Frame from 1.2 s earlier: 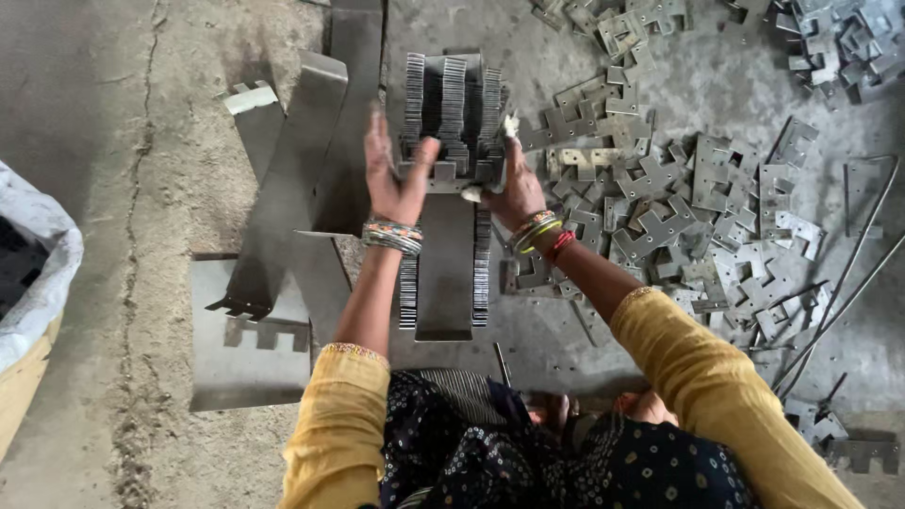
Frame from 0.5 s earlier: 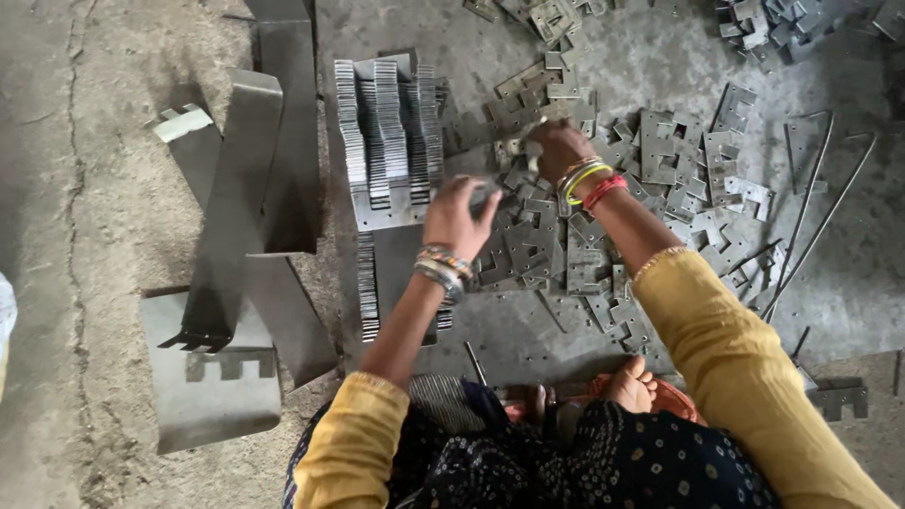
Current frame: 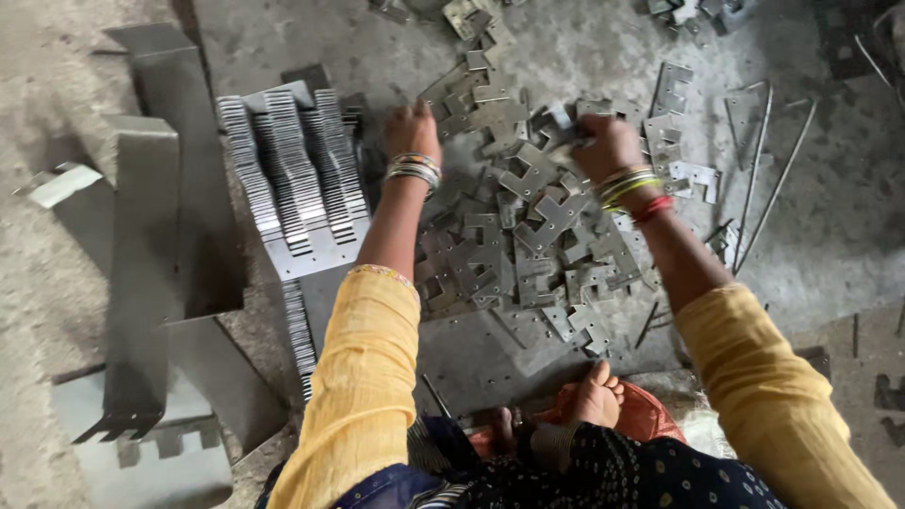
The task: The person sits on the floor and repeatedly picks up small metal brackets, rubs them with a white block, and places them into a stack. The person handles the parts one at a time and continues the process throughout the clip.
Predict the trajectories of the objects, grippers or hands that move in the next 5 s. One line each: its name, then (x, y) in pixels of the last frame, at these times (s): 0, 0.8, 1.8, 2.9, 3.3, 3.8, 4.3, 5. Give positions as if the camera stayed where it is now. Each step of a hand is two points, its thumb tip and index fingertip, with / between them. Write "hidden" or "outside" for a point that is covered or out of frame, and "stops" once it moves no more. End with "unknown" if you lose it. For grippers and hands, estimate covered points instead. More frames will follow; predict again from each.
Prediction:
bunch of E-shaped metal plates: hidden (507, 168) (502, 178) (456, 229) (459, 232) (468, 238) (471, 234) (482, 245)
left hand: (427, 127)/(421, 103) (507, 165)/(493, 151) (486, 140)/(482, 147) (445, 204)/(439, 198) (438, 207)/(440, 211) (444, 208)/(448, 205) (431, 199)/(471, 198) (449, 210)/(455, 202)
right hand: (572, 138)/(569, 130) (581, 147)/(595, 137) (591, 172)/(566, 146) (537, 230)/(527, 214) (567, 210)/(556, 185) (554, 212)/(543, 194) (554, 181)/(531, 152) (601, 198)/(576, 177)

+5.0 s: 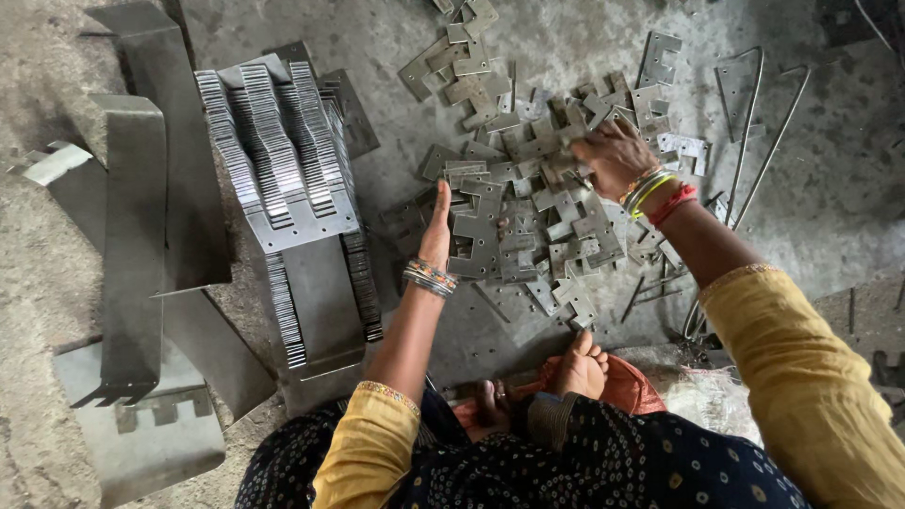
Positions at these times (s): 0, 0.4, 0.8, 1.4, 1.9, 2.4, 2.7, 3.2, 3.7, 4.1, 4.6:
bunch of E-shaped metal plates: (474, 226) (476, 234) (480, 237) (482, 240) (468, 246) (401, 254) (330, 265) (312, 193) hidden hidden hidden
left hand: (439, 191)/(447, 183) (459, 202)/(462, 195) (470, 211)/(475, 205) (447, 210)/(449, 201) (447, 225)/(468, 218) (379, 276)/(383, 258) (314, 292)/(305, 254) (318, 210)/(198, 156) (307, 220)/(213, 191) (255, 202)/(222, 187) (197, 72)/(217, 56)
right hand: (594, 175)/(568, 154) (591, 180)/(575, 147) (587, 194)/(584, 159) (548, 154)/(525, 129) (522, 191)/(519, 167) (401, 282)/(388, 224) (375, 272)/(339, 253) (342, 194)/(375, 112) (369, 211)/(383, 135) (365, 170)/(373, 95) (326, 146)/(363, 66)

